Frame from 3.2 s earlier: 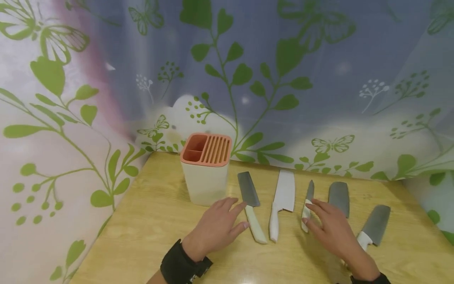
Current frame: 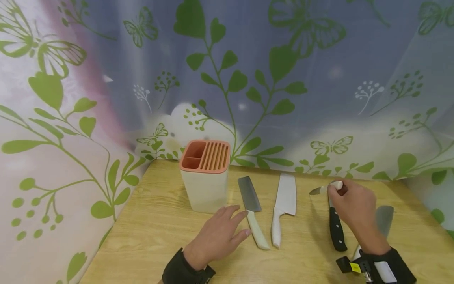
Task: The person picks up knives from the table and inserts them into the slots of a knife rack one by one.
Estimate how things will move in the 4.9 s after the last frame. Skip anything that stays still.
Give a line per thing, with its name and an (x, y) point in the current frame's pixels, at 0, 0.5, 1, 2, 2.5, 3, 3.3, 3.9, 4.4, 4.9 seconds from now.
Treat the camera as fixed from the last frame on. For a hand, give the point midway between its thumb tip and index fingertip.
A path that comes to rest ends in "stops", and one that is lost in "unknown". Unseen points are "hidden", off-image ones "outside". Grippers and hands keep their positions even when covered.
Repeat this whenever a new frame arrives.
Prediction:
small paring knife with cream handle: (326, 189) (327, 194) (325, 198) (325, 198) (323, 198) (323, 196) (322, 197) (317, 190) (315, 185) (311, 178)
right hand: (331, 188) (332, 183) (330, 183) (324, 188) (313, 189) (312, 193) (311, 194) (308, 188) (304, 185) (301, 180)

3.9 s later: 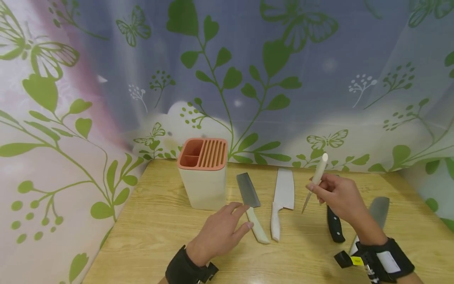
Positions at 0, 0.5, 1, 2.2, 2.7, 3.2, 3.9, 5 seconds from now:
small paring knife with cream handle: (314, 184) (311, 179) (308, 172) (286, 183) (276, 189) (270, 192) (269, 193) (262, 194)
left hand: (250, 211) (248, 205) (250, 190) (266, 177) (271, 176) (274, 179) (273, 180) (265, 180)
right hand: (305, 183) (301, 179) (298, 175) (279, 187) (268, 191) (265, 194) (264, 195) (269, 200)

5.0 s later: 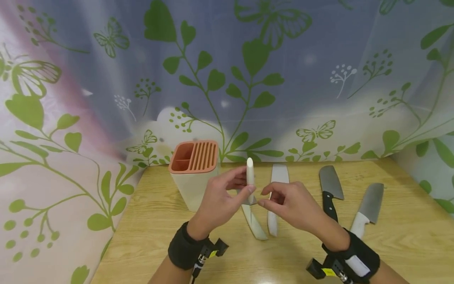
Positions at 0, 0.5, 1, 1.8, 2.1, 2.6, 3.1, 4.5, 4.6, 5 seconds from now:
small paring knife with cream handle: (250, 192) (239, 189) (224, 178) (203, 151) (193, 136) (181, 119) (181, 119) (189, 130) (189, 130) (190, 134)
left hand: (253, 177) (241, 175) (226, 167) (201, 139) (190, 121) (178, 104) (180, 103) (189, 117) (189, 118) (190, 124)
right hand: (259, 197) (271, 199) (274, 201) (277, 202) stops

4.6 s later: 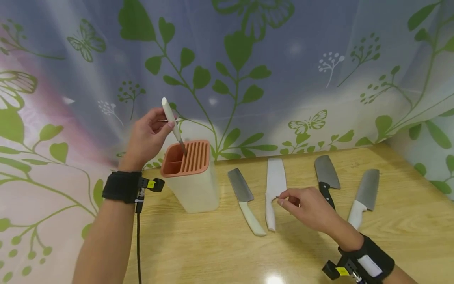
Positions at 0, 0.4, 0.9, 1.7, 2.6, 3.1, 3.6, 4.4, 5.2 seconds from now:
small paring knife with cream handle: (176, 132) (178, 136) (182, 143) (183, 143) (183, 143) (184, 140) stops
left hand: (177, 119) (178, 125) (184, 134) (185, 133) (183, 133) (180, 129) (191, 148) (225, 187) (230, 201)
right hand: (275, 199) (275, 200) (273, 201) (273, 202) (271, 202) (267, 201) (255, 199) (247, 214) (249, 222)

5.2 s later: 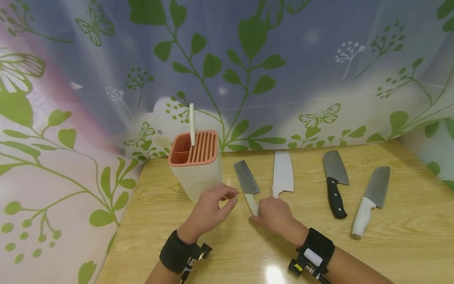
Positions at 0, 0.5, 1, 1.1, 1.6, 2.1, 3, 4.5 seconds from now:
narrow cleaver with cream handle: (250, 193) (250, 193) (250, 193) (249, 192) (252, 184) (256, 177) (265, 169) (267, 172)
right hand: (255, 215) (256, 215) (257, 213) (257, 211) (261, 198) (266, 182) (268, 170) (261, 169)

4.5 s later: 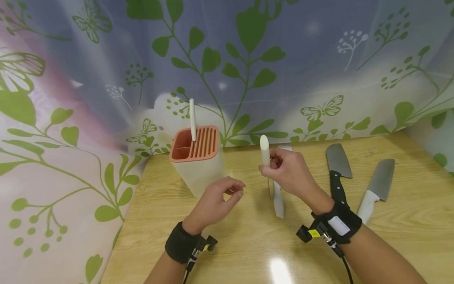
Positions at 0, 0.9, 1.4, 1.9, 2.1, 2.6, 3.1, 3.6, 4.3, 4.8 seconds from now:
narrow cleaver with cream handle: (267, 167) (265, 166) (265, 167) (260, 166) (258, 165) (246, 151) (232, 140) (220, 127) (190, 104) (178, 95)
left hand: (243, 188) (264, 157) (265, 160) (262, 156) (258, 154) (246, 142) (231, 126) (219, 110) (184, 81) (174, 71)
right hand: (262, 164) (260, 170) (260, 171) (258, 171) (259, 171) (265, 177) (267, 177) stops

